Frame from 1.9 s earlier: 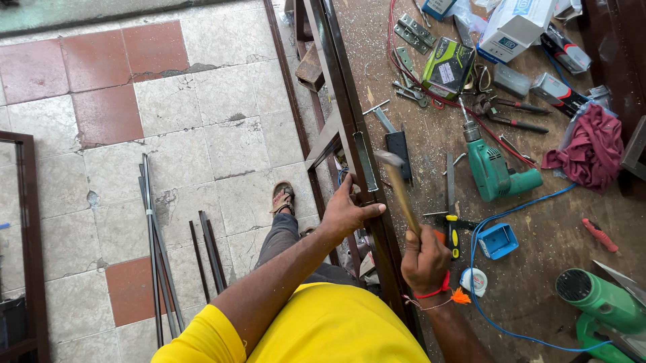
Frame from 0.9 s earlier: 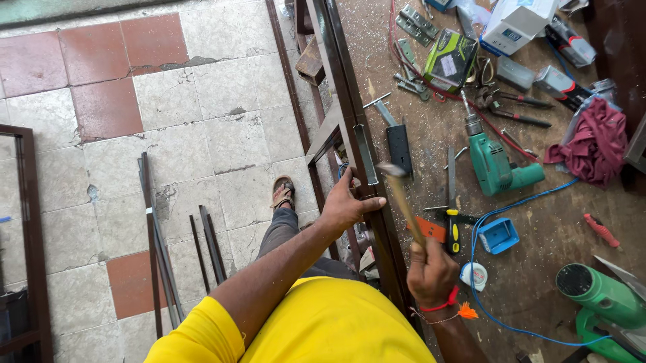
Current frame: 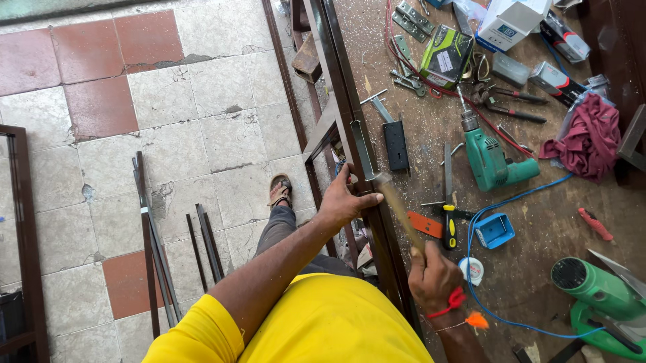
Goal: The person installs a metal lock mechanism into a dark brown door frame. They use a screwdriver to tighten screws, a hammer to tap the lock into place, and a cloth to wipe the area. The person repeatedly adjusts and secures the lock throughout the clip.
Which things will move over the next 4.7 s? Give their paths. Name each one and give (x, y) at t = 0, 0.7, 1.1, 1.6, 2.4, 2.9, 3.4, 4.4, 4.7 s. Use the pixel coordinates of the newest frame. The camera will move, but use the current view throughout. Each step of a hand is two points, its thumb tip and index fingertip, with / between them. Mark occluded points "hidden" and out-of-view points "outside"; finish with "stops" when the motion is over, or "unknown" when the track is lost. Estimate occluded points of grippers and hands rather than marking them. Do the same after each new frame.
wooden-handled hammer: (401, 215) (457, 242) (405, 216) (400, 219) (416, 209) (414, 196) (411, 189) (391, 159) (387, 158)
left hand: (380, 197)/(361, 173) (386, 212)/(346, 165) (385, 211)/(345, 165) (385, 210)/(349, 167) stops
right hand: (420, 248)/(424, 255) (431, 255)/(430, 254) (421, 253)/(424, 257) (413, 250)/(421, 259) (413, 240)/(416, 241) (413, 227)/(415, 222) (410, 217)/(413, 220) (400, 191)/(404, 196) (401, 185)/(404, 192)

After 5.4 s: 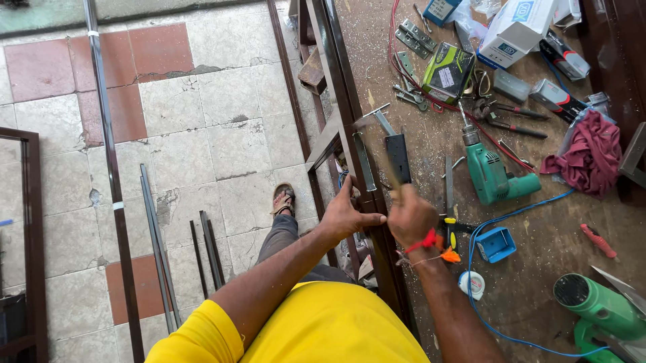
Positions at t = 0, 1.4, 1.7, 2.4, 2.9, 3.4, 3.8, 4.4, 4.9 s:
wooden-handled hammer: (384, 161) (413, 169) (422, 223) (404, 238) (441, 162) (436, 156) stops
black rectangular lock body: (399, 158) (399, 158) (399, 158) (399, 158) (399, 158) (394, 154) (368, 147) (363, 143) (390, 147)
left hand: (384, 219)/(359, 184) (385, 220)/(358, 186) (384, 227)/(362, 194) stops
right hand: (401, 187)/(404, 195) (414, 203)/(417, 215) (423, 254)/(424, 255) (415, 261)/(421, 270) (434, 187)/(449, 175) (393, 163)/(406, 152) (373, 168)/(375, 144) (367, 164)/(369, 141) (388, 167)/(399, 142)

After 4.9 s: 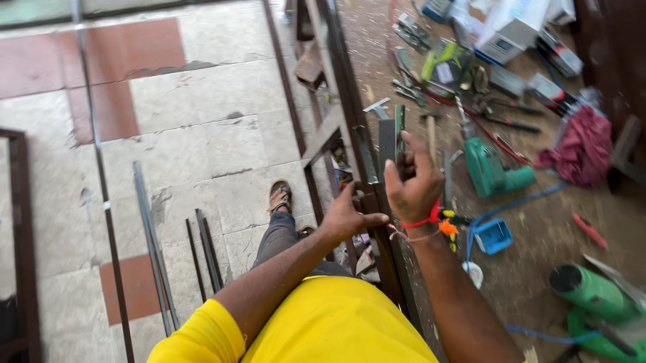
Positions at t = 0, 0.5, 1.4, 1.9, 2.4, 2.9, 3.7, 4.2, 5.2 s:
black rectangular lock body: (391, 141) (418, 176) stops
flat file with yellow and black handle: (449, 200) (454, 204) (391, 226) (389, 212) (376, 180) (387, 208) (385, 212) (387, 215) (391, 219)
left hand: (387, 220)/(362, 187) (379, 222)/(350, 185) (338, 152)/(369, 165) (338, 158)/(363, 170) stops
right hand: (388, 161)/(399, 137) (437, 208)/(455, 204) (395, 253)/(390, 228) (384, 234)/(380, 203) (379, 224)/(376, 194) (381, 235)/(377, 204) (388, 251)/(382, 218) (383, 248)/(379, 213) (383, 243)/(379, 208)

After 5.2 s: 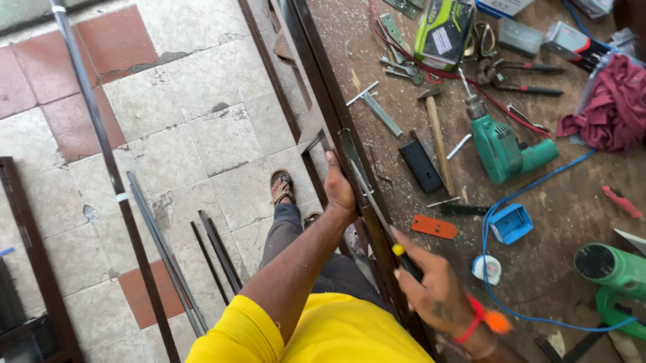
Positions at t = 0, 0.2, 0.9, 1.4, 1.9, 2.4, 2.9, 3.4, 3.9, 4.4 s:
flat file with yellow and black handle: (391, 237) (368, 200) (390, 225) (393, 236) (372, 199) (378, 213) (376, 206) (375, 191) (384, 197) (391, 192)
right hand: (386, 254)/(378, 212) (378, 235)/(373, 199) (400, 249)/(387, 221) (390, 252)/(385, 213) (376, 233)/(374, 191) (376, 224)/(370, 183) (371, 222)/(364, 184) (378, 221)/(371, 182) (384, 223)/(370, 181) (393, 213)/(370, 177)

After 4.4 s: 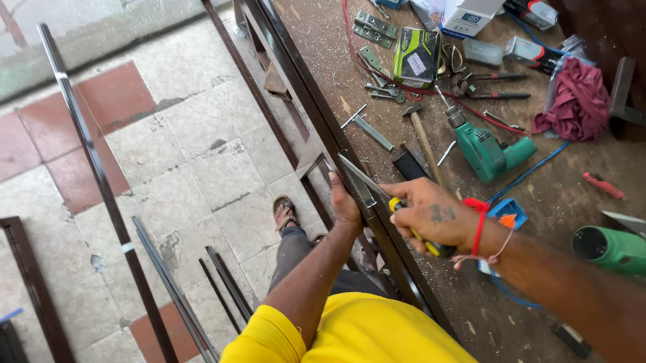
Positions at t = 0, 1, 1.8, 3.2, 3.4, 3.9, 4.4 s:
flat file with yellow and black handle: (391, 201) (390, 202) (389, 203) (382, 216) (390, 220) (376, 210) (391, 234)
left hand: (328, 173)/(355, 172) (342, 184)/(367, 181) (342, 189)/(365, 188) (319, 185)/(356, 190) (321, 187)/(356, 191) (322, 183)/(352, 186) (319, 179)/(351, 181)
right hand: (396, 219)/(370, 190) (397, 219)/(370, 202) (388, 217)/(369, 199) (389, 233)/(374, 208) (386, 229)/(372, 205) (386, 232)/(375, 207) (395, 249)/(383, 224)

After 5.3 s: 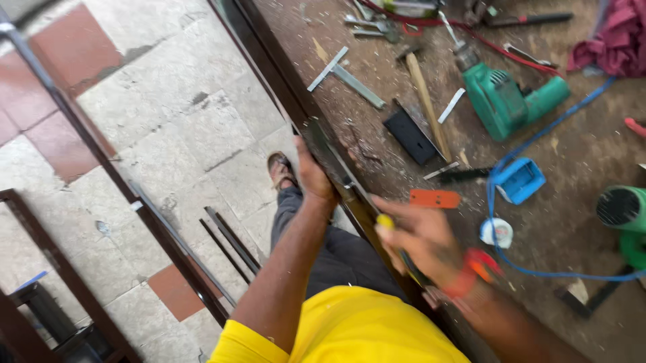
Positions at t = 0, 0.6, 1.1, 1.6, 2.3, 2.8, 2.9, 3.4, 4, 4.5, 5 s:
flat file with yellow and black handle: (378, 213) (378, 212) (388, 213) (378, 198) (373, 192) (380, 192) (369, 179) (385, 201) (390, 214) (383, 209) (376, 206)
right hand: (388, 238)/(376, 208) (387, 236)/(376, 207) (385, 221)/(373, 191) (379, 213)/(368, 182) (373, 203)/(363, 174) (378, 199)/(364, 175) (379, 199)/(366, 175) (375, 206)/(363, 179) (386, 220)/(373, 194) (391, 227)/(380, 201) (395, 235)/(385, 209)

